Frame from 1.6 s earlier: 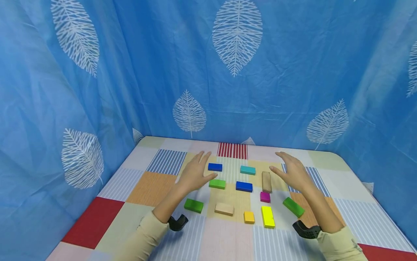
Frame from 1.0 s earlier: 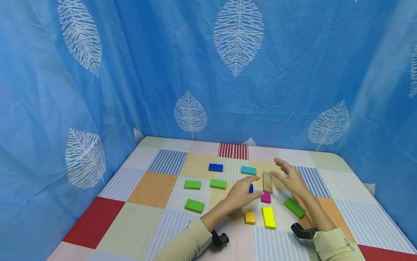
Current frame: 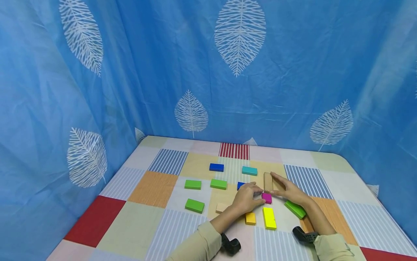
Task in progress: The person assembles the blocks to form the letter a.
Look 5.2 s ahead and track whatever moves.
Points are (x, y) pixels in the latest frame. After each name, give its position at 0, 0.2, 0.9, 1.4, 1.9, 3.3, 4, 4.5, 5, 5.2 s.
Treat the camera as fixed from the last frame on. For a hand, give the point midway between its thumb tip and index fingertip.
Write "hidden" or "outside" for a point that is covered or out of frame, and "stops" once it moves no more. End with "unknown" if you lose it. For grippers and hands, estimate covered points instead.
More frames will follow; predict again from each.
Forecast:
yellow rectangular block: (269, 218) (269, 218) (269, 218) (269, 218) (269, 218) (269, 218) (270, 218) (266, 211) stops
left hand: (266, 196) (266, 197) (265, 198) (265, 196) (265, 196) (269, 196) (271, 219) (266, 211) stops

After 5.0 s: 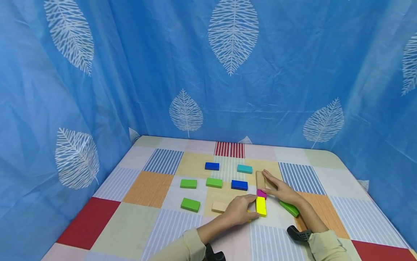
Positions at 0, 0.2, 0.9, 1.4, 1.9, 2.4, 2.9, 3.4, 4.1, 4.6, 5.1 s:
green block: (289, 209) (289, 209) (289, 209) (289, 209) (289, 209) (289, 209) (295, 207) (299, 198) stops

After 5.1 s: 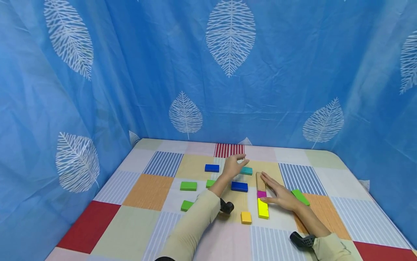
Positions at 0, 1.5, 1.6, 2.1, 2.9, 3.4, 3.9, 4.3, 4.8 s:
blue block: (212, 168) (212, 168) (212, 168) (212, 168) (212, 168) (211, 169) (221, 169) (232, 171) (234, 171)
left hand: (249, 158) (249, 171) (249, 171) (248, 170) (217, 161) (213, 168) (223, 169) (234, 171) (235, 171)

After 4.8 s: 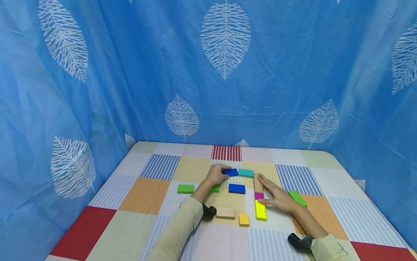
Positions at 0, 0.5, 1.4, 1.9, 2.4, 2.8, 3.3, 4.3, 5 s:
blue block: (237, 188) (237, 188) (237, 188) (238, 189) (243, 192) (246, 195) stops
left hand: (232, 172) (233, 173) (237, 174) (239, 188) (244, 193) (246, 195) (248, 197) (242, 187) (215, 184)

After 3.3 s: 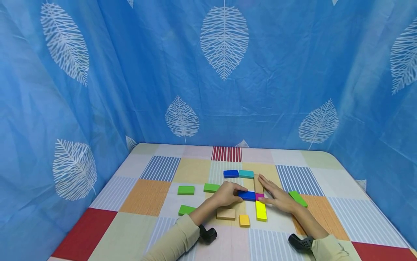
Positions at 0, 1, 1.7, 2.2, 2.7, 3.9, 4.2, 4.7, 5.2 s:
green block: (211, 188) (211, 188) (211, 188) (211, 189) (224, 186) (229, 194) stops
left hand: (248, 197) (242, 187) (215, 184) (213, 189) (225, 188) (231, 196) stops

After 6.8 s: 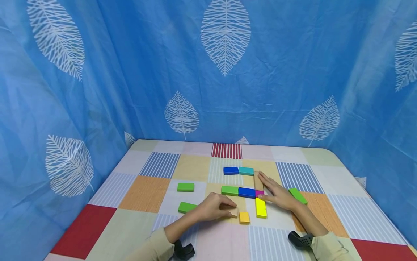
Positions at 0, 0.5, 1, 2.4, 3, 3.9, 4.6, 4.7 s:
green block: (186, 187) (186, 187) hidden (199, 189) (199, 192) (203, 195) (216, 199) (216, 199)
left hand: (236, 212) (239, 214) (206, 181) (202, 190) (194, 194) (206, 195) (220, 200) (220, 200)

